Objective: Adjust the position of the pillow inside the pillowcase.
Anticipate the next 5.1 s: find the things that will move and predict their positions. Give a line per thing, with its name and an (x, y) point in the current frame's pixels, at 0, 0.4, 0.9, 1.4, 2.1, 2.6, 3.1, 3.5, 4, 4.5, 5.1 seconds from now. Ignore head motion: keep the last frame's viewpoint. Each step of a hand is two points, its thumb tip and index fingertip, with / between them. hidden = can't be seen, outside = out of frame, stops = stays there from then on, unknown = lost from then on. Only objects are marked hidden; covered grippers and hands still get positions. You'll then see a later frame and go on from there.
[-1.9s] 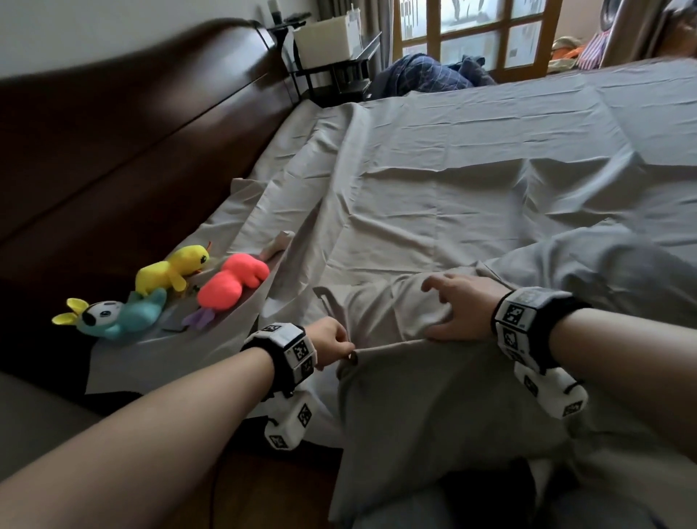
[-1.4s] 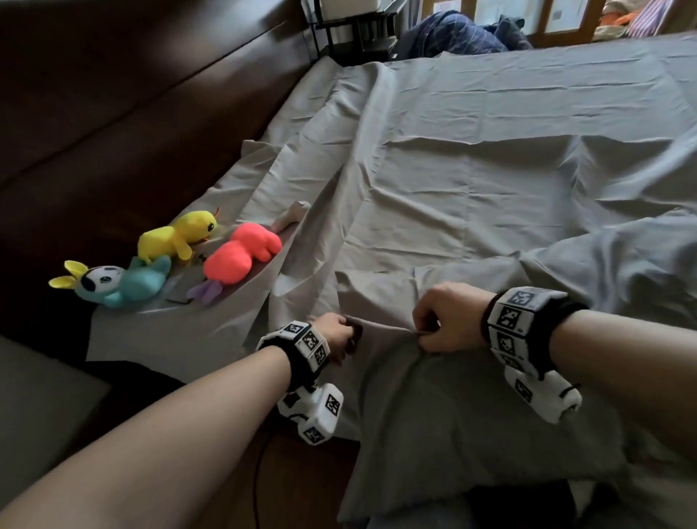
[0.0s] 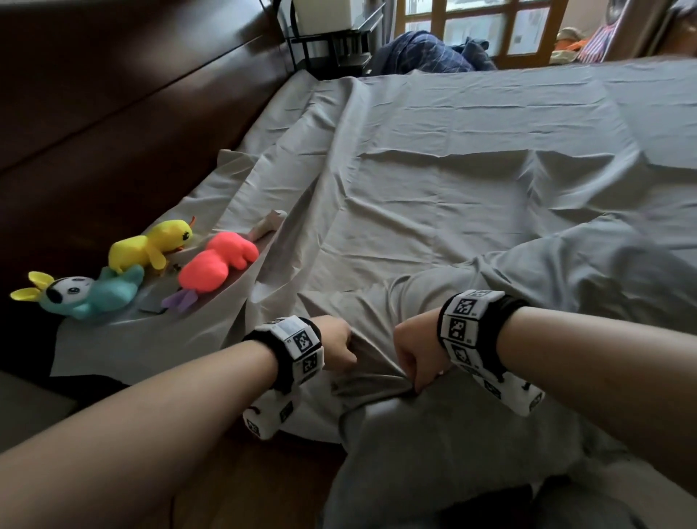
pillow in gray pillowcase: (490, 376) (519, 365) (536, 359) (556, 343) (492, 301) (486, 314) (503, 321) (522, 342) (548, 349) (543, 341) (501, 342)
left hand: (351, 360)/(334, 360) (449, 361)/(410, 348) (492, 303)/(482, 308) (552, 343)/(523, 320) (479, 236)/(455, 235) (461, 279)/(441, 277) (483, 309)/(465, 301) (535, 335)/(515, 328) (581, 349)/(564, 341) (564, 295)/(541, 297) (466, 274)/(462, 273)
right hand: (411, 385)/(423, 380) (516, 304)/(538, 267) (611, 263)/(612, 265) (633, 296)/outside (610, 259)/(643, 268) (643, 273)/(650, 278) (639, 320)/(656, 319) outside outside outside (600, 265)/(607, 266)

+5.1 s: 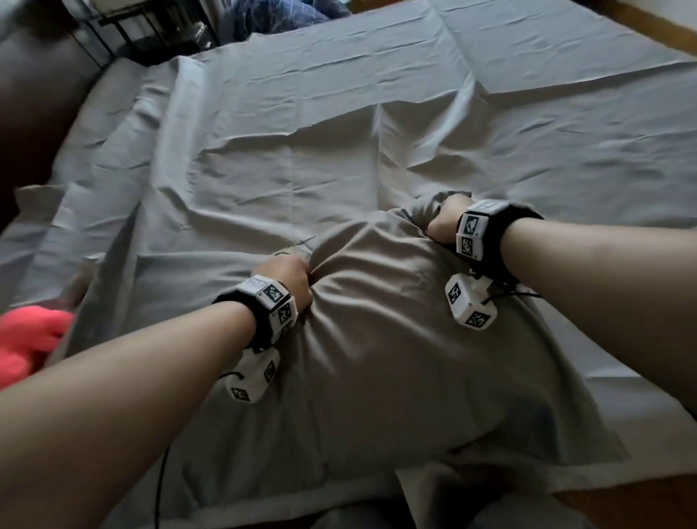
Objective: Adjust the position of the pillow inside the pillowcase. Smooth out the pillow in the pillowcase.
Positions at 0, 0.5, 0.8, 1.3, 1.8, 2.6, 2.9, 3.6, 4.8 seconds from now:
pillow in gray pillowcase: (359, 349) (271, 159) (287, 242) (324, 347) (351, 348) (356, 351) (320, 349) (324, 350) (397, 344)
left hand: (305, 282)/(305, 280) (189, 152)/(188, 161) (246, 275)/(231, 247) (301, 406)/(287, 363) (326, 386)/(315, 362) (365, 332)/(343, 273) (304, 323)/(283, 277) (299, 327)/(279, 283) (439, 292)/(421, 245)
right hand: (434, 232)/(445, 228) (438, 54)/(458, 46) (487, 258)/(493, 253) (570, 285)/(562, 298) (552, 353)/(554, 366) (560, 265)/(594, 275) (473, 249)/(487, 260) (419, 248)/(464, 253) (608, 233)/(607, 237)

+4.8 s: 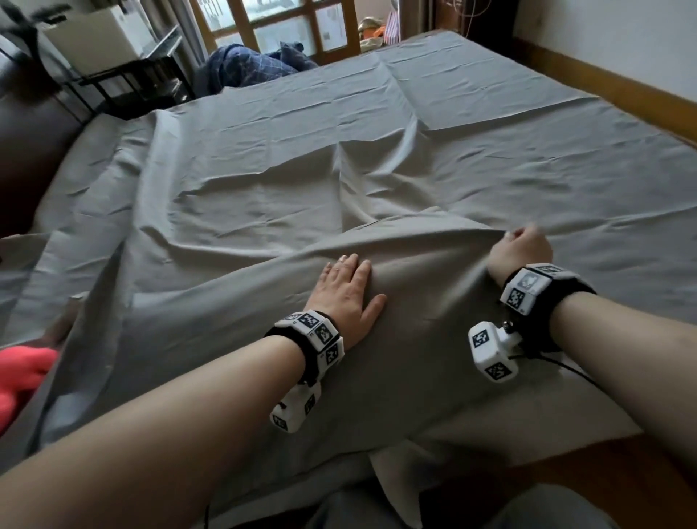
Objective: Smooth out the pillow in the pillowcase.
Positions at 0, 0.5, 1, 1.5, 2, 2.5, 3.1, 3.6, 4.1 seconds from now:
pillow in gray pillowcase: (354, 344) (324, 355) (300, 359) (311, 339) (313, 354) (317, 357) (301, 355) (311, 360) (337, 365)
left hand: (382, 295)/(366, 258) (317, 327)/(300, 285) (229, 357)/(207, 319) (202, 361)/(188, 333) (215, 362)/(198, 335) (228, 362)/(206, 334) (229, 364)/(204, 333) (222, 331)/(206, 307) (229, 335)/(214, 309)
right hand: (509, 236)/(512, 240) (455, 290)/(469, 296) (378, 245)/(407, 226) (222, 350)/(235, 313) (405, 285)/(440, 270) (239, 392)/(245, 347) (344, 278)/(367, 243) (254, 290)/(277, 276) (383, 248)/(410, 241)

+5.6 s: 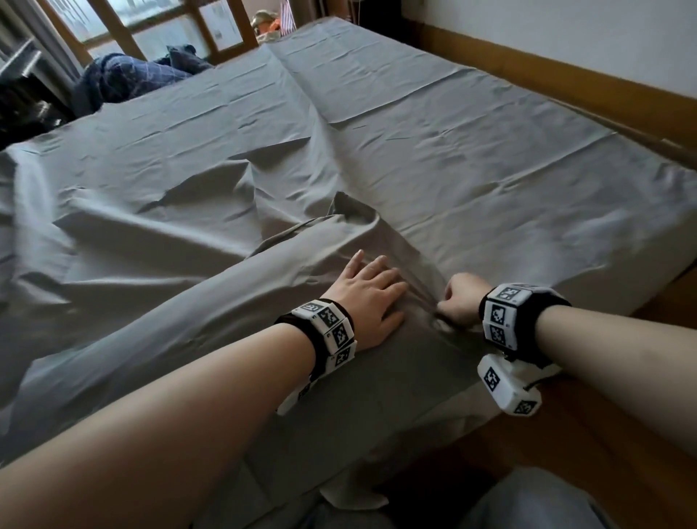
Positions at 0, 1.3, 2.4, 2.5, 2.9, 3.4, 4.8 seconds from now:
left hand: (404, 311)/(406, 285) (395, 319)/(408, 287) (397, 308)/(395, 309) (395, 302)/(394, 305) (380, 288)/(390, 281) (351, 287)/(376, 279) (382, 313)/(375, 314)
right hand: (439, 309)/(449, 316) (419, 307)/(413, 295) (419, 265)/(412, 296) (410, 267)/(403, 297) (382, 340)/(393, 282) (351, 352)/(388, 314) (361, 246)/(349, 275)

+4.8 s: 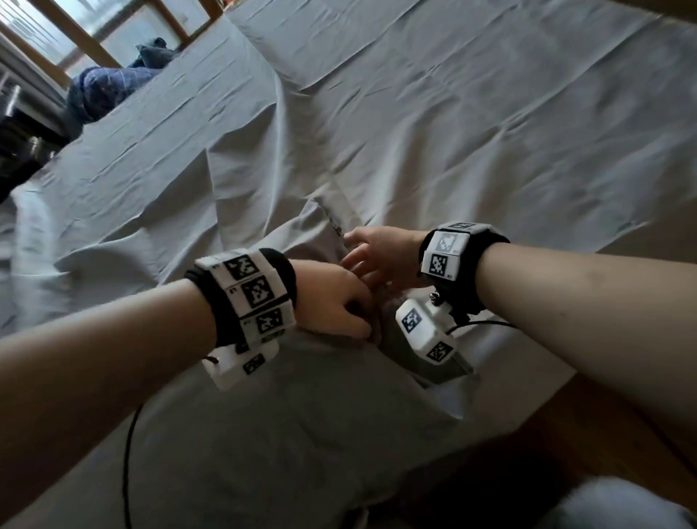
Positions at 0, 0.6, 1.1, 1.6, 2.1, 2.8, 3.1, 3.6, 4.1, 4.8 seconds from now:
pillow in gray pillowcase: (245, 409) (257, 368) (246, 375) (253, 387) (248, 397) (239, 405) (250, 399) (262, 402) (248, 415) (235, 422)
left hand: (373, 325)/(369, 321) (336, 258)/(327, 269) (329, 262)/(330, 271) (349, 288)/(330, 292) (358, 317)/(346, 323) (279, 251)/(267, 232) (280, 254)/(269, 236) (274, 252)/(266, 233) (339, 313)/(342, 298) (336, 333)/(313, 327)
right hand: (340, 241)/(335, 277) (315, 269)/(325, 283) (350, 286)/(362, 283) (377, 271)/(377, 280) (364, 336)/(363, 348) (282, 218)/(294, 265) (289, 222)/(288, 278) (289, 206)/(294, 246) (378, 310)/(390, 309) (351, 344)/(352, 351)

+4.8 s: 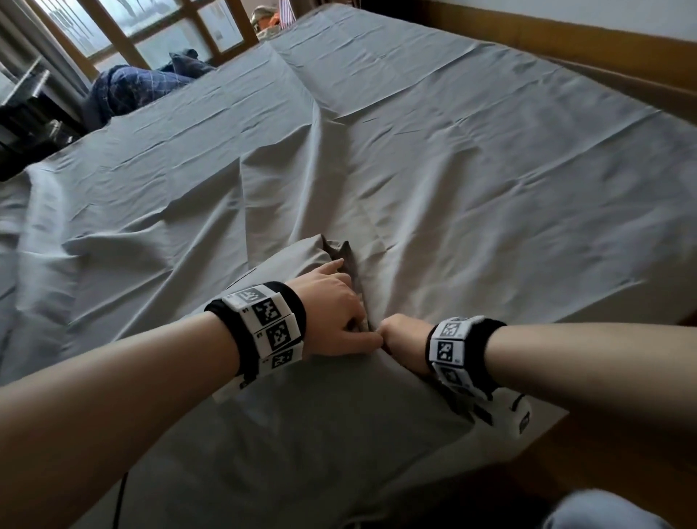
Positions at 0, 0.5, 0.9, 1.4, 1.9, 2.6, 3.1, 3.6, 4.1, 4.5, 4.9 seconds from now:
pillow in gray pillowcase: (267, 414) (262, 416) (270, 421) (274, 403) (272, 401) (276, 402) (270, 387) (279, 392) (267, 399) stops
left hand: (381, 337)/(348, 332) (400, 376)/(382, 350) (368, 311)/(361, 289) (335, 309)/(332, 278) (333, 308)/(331, 281) (344, 324)/(353, 306) (320, 282)/(326, 261) (331, 290)/(349, 283) (343, 308)/(321, 305) (344, 314)/(342, 303) (342, 314)/(333, 305)
right hand: (379, 353)/(379, 360) (393, 321)/(387, 364) (391, 262)/(381, 305) (355, 283)/(356, 305) (372, 261)/(356, 288) (328, 241)/(338, 297) (357, 220)/(355, 251) (328, 264)/(333, 253) (325, 264)/(319, 267) (337, 274)/(348, 271) (352, 304)/(360, 303)

